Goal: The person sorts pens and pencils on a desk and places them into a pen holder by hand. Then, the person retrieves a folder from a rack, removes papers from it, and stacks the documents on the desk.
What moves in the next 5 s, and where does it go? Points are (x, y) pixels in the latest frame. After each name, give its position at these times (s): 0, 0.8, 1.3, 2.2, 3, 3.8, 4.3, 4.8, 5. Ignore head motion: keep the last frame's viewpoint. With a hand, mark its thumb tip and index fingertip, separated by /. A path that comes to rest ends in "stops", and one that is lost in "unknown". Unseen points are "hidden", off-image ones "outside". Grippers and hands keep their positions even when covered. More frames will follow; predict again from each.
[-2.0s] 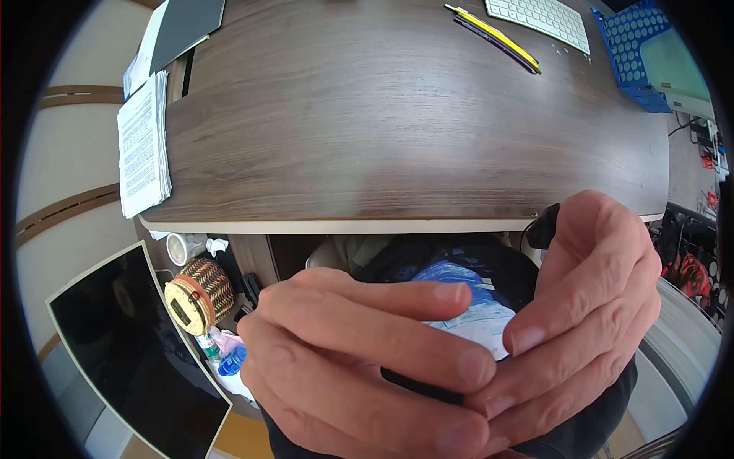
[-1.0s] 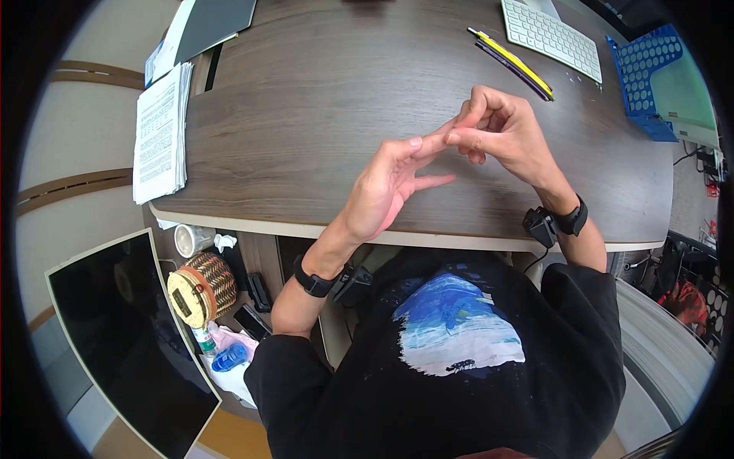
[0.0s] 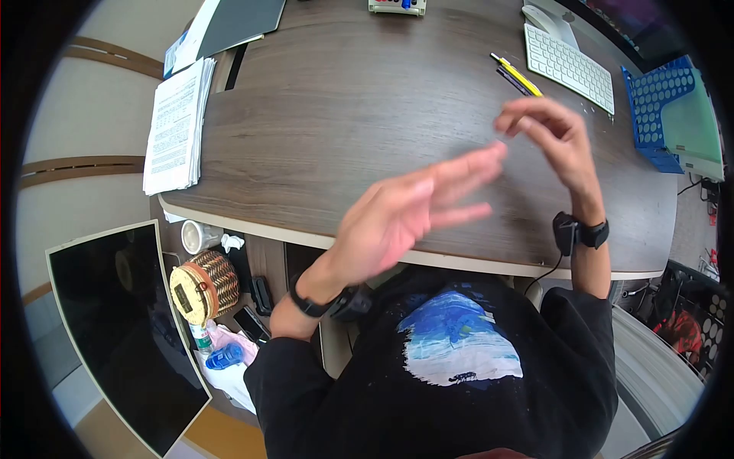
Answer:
bunch of yellow, green and black pens and brushes: (518, 77) (526, 85) (527, 98) (525, 90) (564, 120) (569, 123) stops
purple paintbrush: (515, 84) (515, 84) (525, 105) (503, 108) (526, 124) (522, 122) stops
left hand: (419, 178)/(487, 150) (372, 132)/(441, 88) (383, 123)/(397, 74) (401, 77)/(412, 66) (497, 115)/(506, 103) (494, 124)/(515, 112) (492, 122)/(513, 110) stops
right hand: (517, 124)/(499, 113) (537, 102)/(537, 80) (532, 112)/(533, 90) (518, 94)/(511, 90) (555, 113)/(545, 109) (561, 116)/(548, 110) stops

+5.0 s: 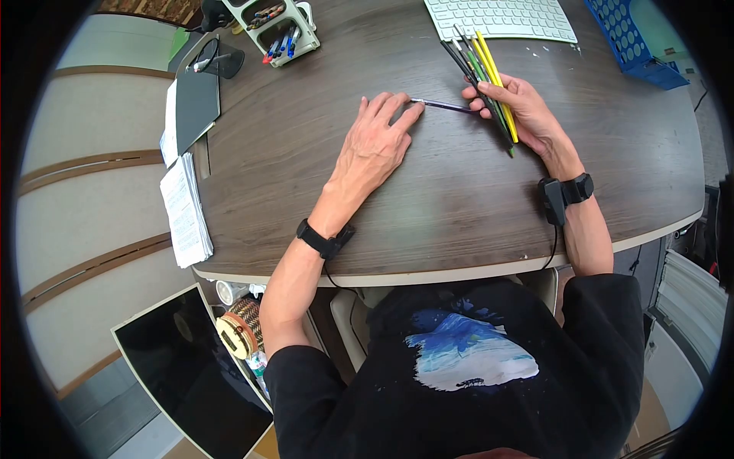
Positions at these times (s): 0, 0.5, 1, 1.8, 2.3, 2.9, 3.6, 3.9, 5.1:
bunch of yellow, green and black pens and brushes: (490, 91) (489, 91) (489, 90) (487, 86) (492, 84) (495, 83) (501, 81) (505, 80) (498, 88)
purple paintbrush: (445, 106) (445, 105) (442, 102) (428, 81) (435, 84) (436, 87) (438, 99) (429, 94) (432, 97)
left hand: (402, 132)/(420, 107) (401, 133)/(423, 105) (399, 126)/(420, 102) (412, 105)/(415, 91) (412, 104)/(415, 93) (412, 105)/(415, 94) (407, 110)/(405, 100) (398, 103)/(399, 95) (422, 100)/(410, 82)
right hand: (482, 83)/(468, 83) (482, 83)/(468, 84) (482, 82)/(468, 83) (482, 90)/(466, 78) (487, 87)/(473, 82) (487, 82)/(474, 75) (487, 80)/(481, 74) (485, 79)/(478, 72) (474, 97)/(470, 88)

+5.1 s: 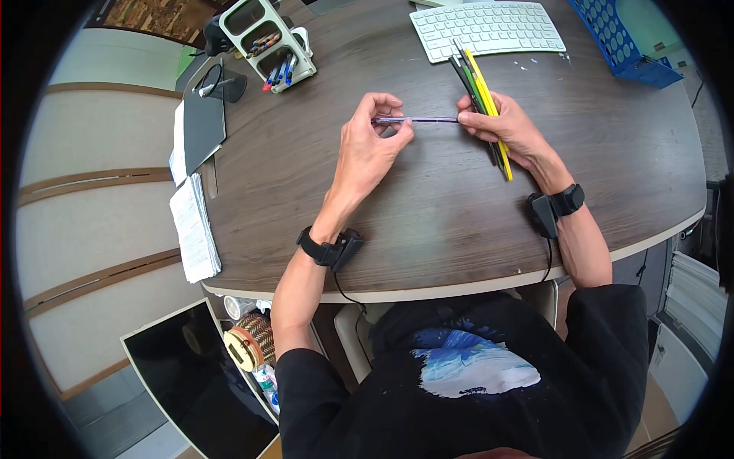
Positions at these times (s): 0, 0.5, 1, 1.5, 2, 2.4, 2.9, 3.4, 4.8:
purple paintbrush: (422, 119) (422, 119) (417, 115) (420, 113) (419, 111) (419, 109) (420, 111) (420, 104) (430, 139)
left hand: (410, 124)/(398, 107) (402, 126)/(396, 105) (354, 115)/(366, 110) (349, 120)/(362, 112) (349, 122)/(363, 117) (347, 123)/(358, 119) (375, 127)/(387, 124) (414, 102)/(422, 100) (416, 153)/(414, 147)

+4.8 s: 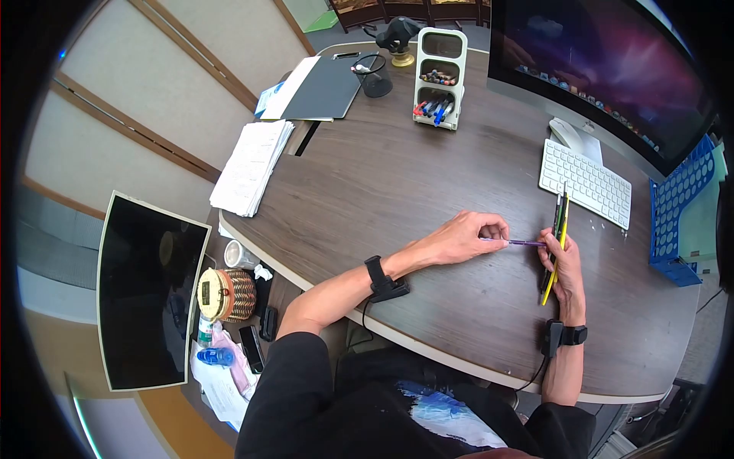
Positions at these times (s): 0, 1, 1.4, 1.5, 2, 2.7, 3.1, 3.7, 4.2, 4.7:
purple paintbrush: (516, 242) (515, 244) (515, 244) (515, 244) (516, 244) (516, 244) (518, 243) (525, 250) (540, 251) (524, 251)
left hand: (506, 247)/(504, 240) (508, 248)/(502, 242) (508, 248)/(502, 242) (508, 248)/(503, 241) (507, 249)/(502, 242) (507, 249)/(500, 243) (507, 249)/(501, 242) (513, 256)/(508, 249) (531, 273)/(532, 264) (597, 412)/(634, 380)

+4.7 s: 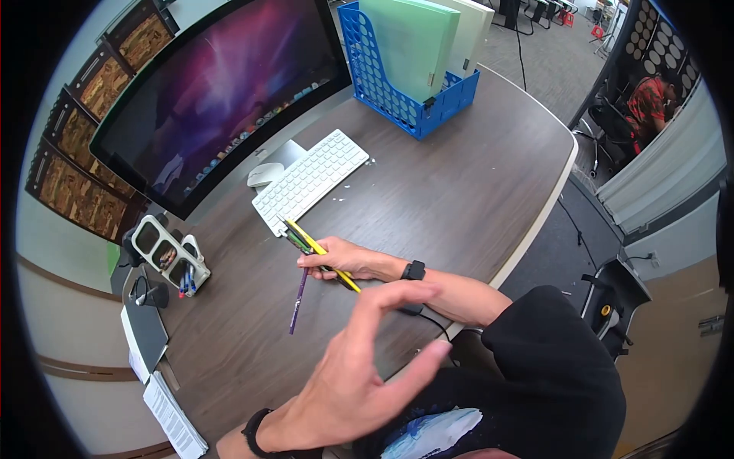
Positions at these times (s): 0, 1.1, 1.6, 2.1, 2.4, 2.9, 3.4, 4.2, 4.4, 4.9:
bunch of yellow, green and black pens and brushes: (319, 252) (319, 254) (335, 258) (328, 241) (293, 253) (280, 274) (282, 275) (158, 256) (157, 237) (156, 236)
purple paintbrush: (299, 298) (298, 300) (335, 283) hidden hidden hidden hidden hidden hidden hidden
left hand: (430, 350)/(417, 295) (436, 374)/(432, 343) (372, 384)/(360, 360) (265, 411)/(267, 405) (241, 423)/(238, 425) (231, 429)/(228, 430) (235, 428)/(232, 430) (230, 428)/(226, 428) stops
right hand: (299, 262)/(304, 266) (300, 262)/(304, 267) (305, 238)/(314, 254) (312, 222)/(312, 238) (270, 251)/(286, 265) (262, 278)/(283, 286) (268, 282)/(282, 282) (162, 271)/(175, 261) (159, 248)/(168, 233) (158, 241)/(156, 225)

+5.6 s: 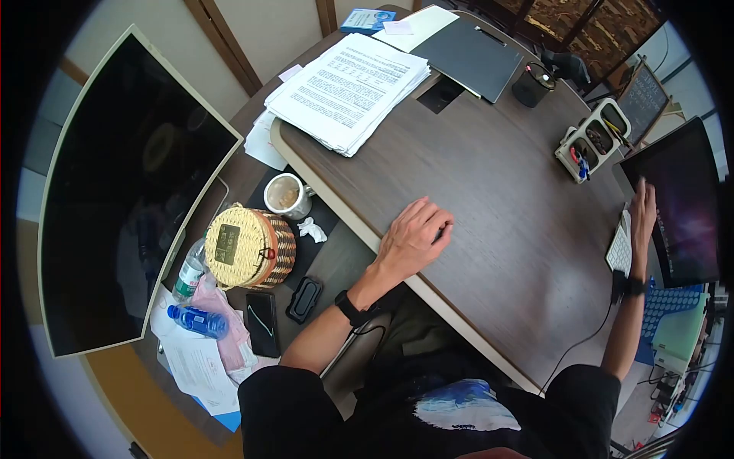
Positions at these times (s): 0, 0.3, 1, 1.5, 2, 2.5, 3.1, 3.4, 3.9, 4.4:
left hand: (448, 225)/(447, 222) (453, 229)/(449, 224) (460, 229)/(459, 222) (457, 230)/(459, 223) (453, 229)/(456, 222) (451, 230)/(454, 224) (448, 229)/(451, 224) (450, 232)/(452, 226) (426, 332)/(438, 333) (400, 357)/(410, 349)
right hand: (642, 182)/(638, 184) (606, 257)/(606, 270) (596, 269)/(599, 286) (601, 269)/(603, 290) (604, 272)/(604, 291) (605, 274)/(603, 292) (606, 275)/(604, 292) (606, 275)/(605, 293) (587, 370)/(581, 377) (520, 416)/(522, 417)

